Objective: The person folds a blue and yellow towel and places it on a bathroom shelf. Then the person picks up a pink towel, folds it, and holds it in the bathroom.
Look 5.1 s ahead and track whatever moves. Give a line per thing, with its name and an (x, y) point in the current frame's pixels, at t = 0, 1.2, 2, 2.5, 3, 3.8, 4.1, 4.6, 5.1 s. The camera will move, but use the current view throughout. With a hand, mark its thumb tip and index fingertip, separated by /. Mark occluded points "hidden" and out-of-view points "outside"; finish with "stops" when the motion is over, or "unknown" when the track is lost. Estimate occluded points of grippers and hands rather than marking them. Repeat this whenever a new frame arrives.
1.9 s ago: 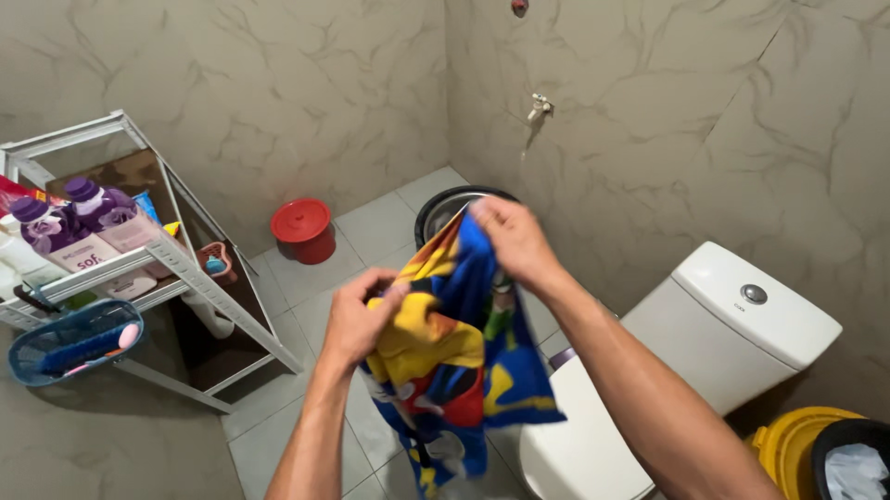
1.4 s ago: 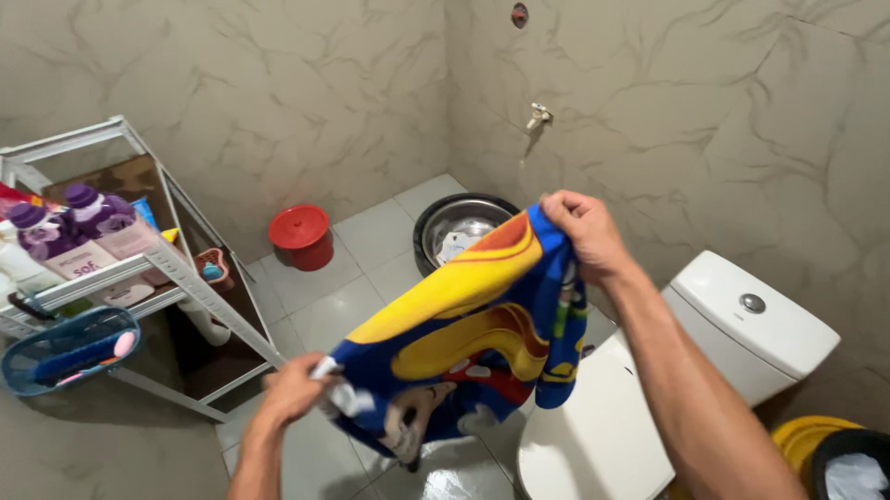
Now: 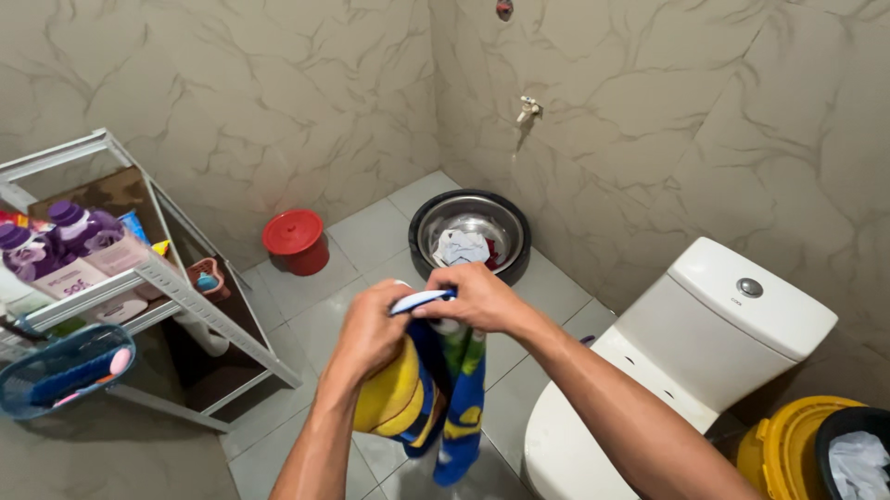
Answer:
blue and yellow cartoon frog towel: (428, 382) (397, 367) (455, 315) (433, 333) (460, 372) (468, 350) (445, 353) (448, 343) (452, 344)
left hand: (404, 315)/(416, 300) (332, 326)/(364, 317) (296, 368)/(284, 363) (242, 333)/(248, 328) (458, 313)/(454, 291) (439, 316)/(430, 301) (317, 337)/(323, 317) (245, 340)/(250, 336) (220, 334)/(223, 332)
right hand: (427, 315)/(436, 308) (474, 337)/(459, 328) (595, 222)/(586, 213) (577, 255)/(573, 247) (474, 299)/(480, 290) (520, 264)/(508, 251) (575, 237)/(566, 225) (619, 242)/(619, 229) (649, 250)/(643, 240)

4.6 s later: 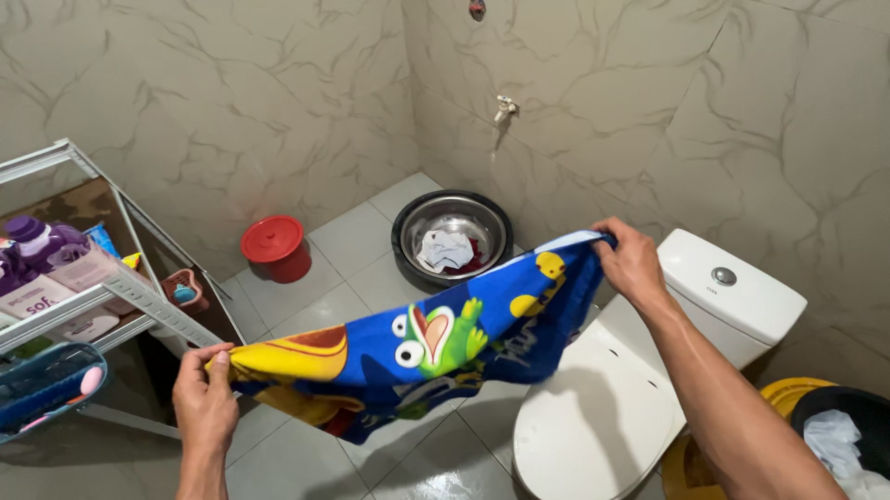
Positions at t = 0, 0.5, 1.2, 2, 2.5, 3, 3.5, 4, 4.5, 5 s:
blue and yellow cartoon frog towel: (431, 347) (435, 348) (434, 361) (425, 353) (438, 359) (426, 362) (433, 408) (436, 383) (442, 372) (441, 387)
left hand: (225, 351)/(230, 347) (198, 346)/(202, 344) (257, 387)/(249, 391) (206, 370)/(205, 387) (259, 402)/(252, 398) (196, 371)/(203, 366) (340, 323)/(338, 342) (454, 304)/(444, 303) (431, 292)/(439, 266) (461, 306)/(461, 303)
right hand: (597, 242)/(597, 229) (626, 249)/(621, 240) (625, 230)/(618, 230) (608, 226)/(596, 223) (646, 218)/(639, 207) (657, 234)/(646, 236) (540, 263)/(542, 273) (451, 295)/(446, 295) (467, 275)/(465, 286) (458, 302)/(432, 258)

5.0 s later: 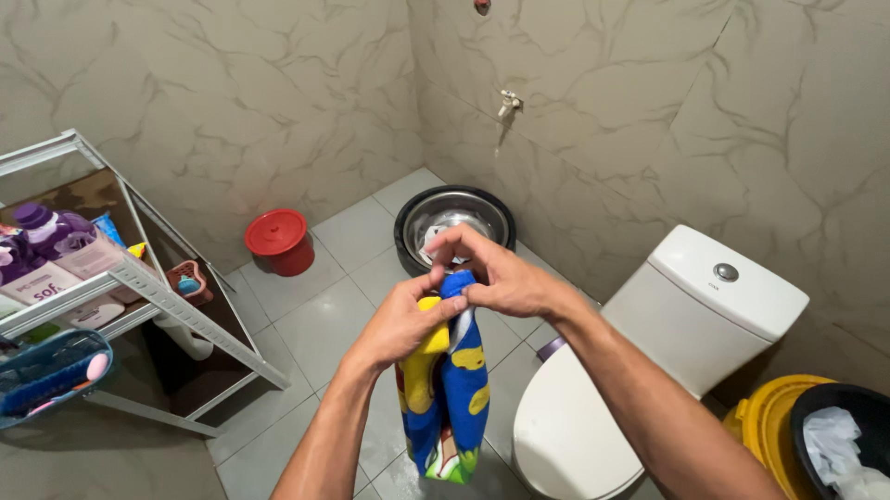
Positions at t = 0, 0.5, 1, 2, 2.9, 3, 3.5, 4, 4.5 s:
blue and yellow cartoon frog towel: (444, 382) (450, 390) (438, 366) (404, 366) (412, 349) (412, 351) (420, 352) (418, 345) (420, 343)
left hand: (465, 301)/(464, 298) (454, 286)/(452, 295) (425, 265)/(428, 274) (285, 283)/(295, 293) (272, 311)/(288, 296) (279, 325)/(288, 297) (303, 335)/(296, 292) (290, 331)/(293, 296) (308, 316)/(291, 297)
right hand: (462, 297)/(436, 253) (459, 301)/(439, 247) (443, 346)/(431, 333) (507, 353)/(502, 333) (523, 290)/(521, 282) (524, 291)/(520, 286) (533, 282)/(530, 276) (536, 285)/(535, 280) (535, 289)/(533, 281)

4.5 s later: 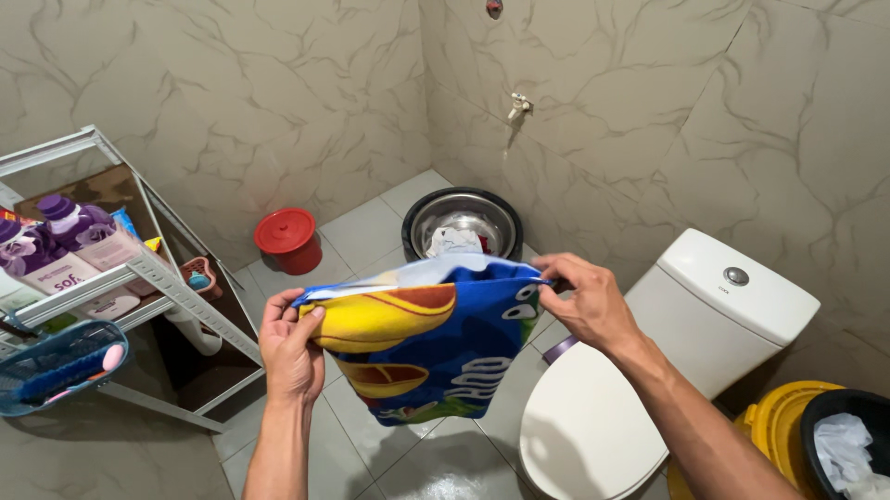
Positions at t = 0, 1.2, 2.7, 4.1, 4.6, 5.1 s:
blue and yellow cartoon frog towel: (427, 340) (420, 349) (462, 352) (410, 302) (405, 334) (455, 349)
left hand: (316, 312)/(300, 293) (300, 308)/(288, 297) (398, 332)/(390, 295) (337, 248)/(361, 223) (285, 237)/(306, 224) (310, 329)/(363, 305)
right hand: (542, 288)/(540, 280) (540, 286)/(547, 274) (537, 249)/(534, 244) (451, 353)/(444, 343) (487, 334)/(477, 318) (495, 257)/(473, 253)

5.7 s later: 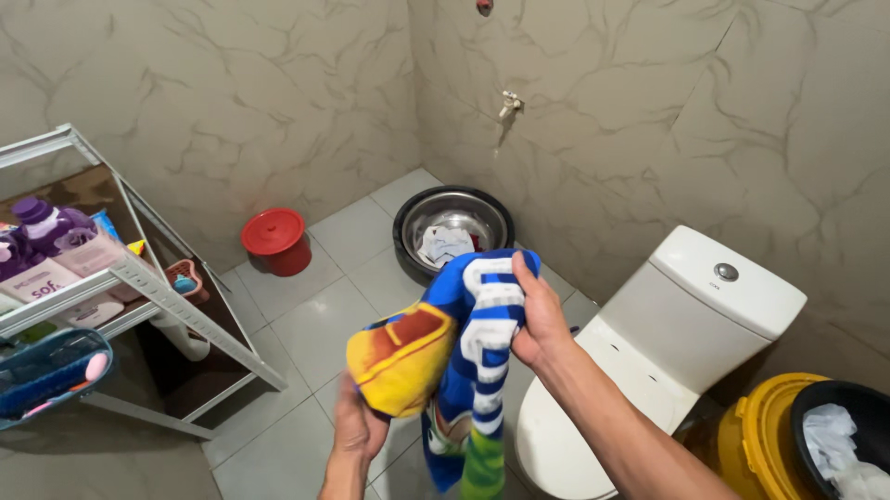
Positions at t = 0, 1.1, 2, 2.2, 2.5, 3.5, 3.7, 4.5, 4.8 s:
blue and yellow cartoon frog towel: (452, 354) (452, 382) (419, 348) (419, 361) (422, 356) (423, 389) (420, 396) (447, 407) (436, 409)
left hand: (347, 371)/(374, 341) (356, 360)/(342, 352) (323, 347)/(285, 287) (317, 349)/(289, 298) (267, 359)/(278, 324) (439, 373)/(447, 340) (420, 382)/(427, 356) (468, 409)/(466, 399) (398, 415)/(407, 409)
right hand: (519, 254)/(500, 259) (514, 301)/(506, 307) (506, 292)/(502, 270) (507, 293)/(505, 263) (511, 281)/(505, 256) (477, 310)/(470, 283) (483, 317)/(480, 292) (456, 343)/(459, 306) (483, 330)/(485, 304)

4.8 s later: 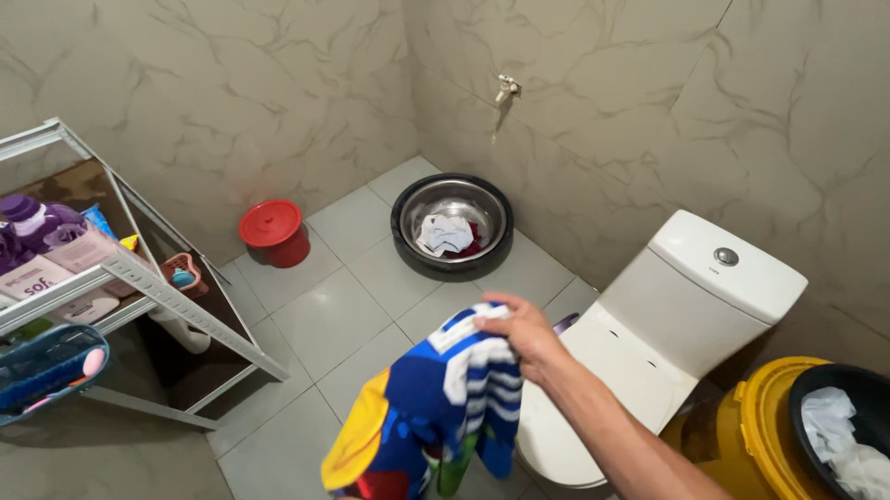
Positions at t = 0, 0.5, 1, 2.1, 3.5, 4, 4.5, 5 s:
blue and yellow cartoon frog towel: (431, 400) (451, 334) (423, 338) (366, 369) (437, 363) (424, 321) (433, 359) (423, 339)
left hand: (394, 407)/(403, 401) (423, 365)/(404, 352) (358, 350)/(351, 331) (227, 341)/(223, 326) (319, 349)/(323, 352) (400, 319)/(399, 311) (411, 330)/(408, 313) (451, 358)/(420, 329)
right hand: (475, 320)/(478, 295) (465, 294)/(456, 275) (471, 296)/(466, 254) (502, 309)/(491, 290) (511, 297)/(517, 299) (452, 295)/(461, 298) (455, 299)/(456, 302) (439, 308)/(424, 327)

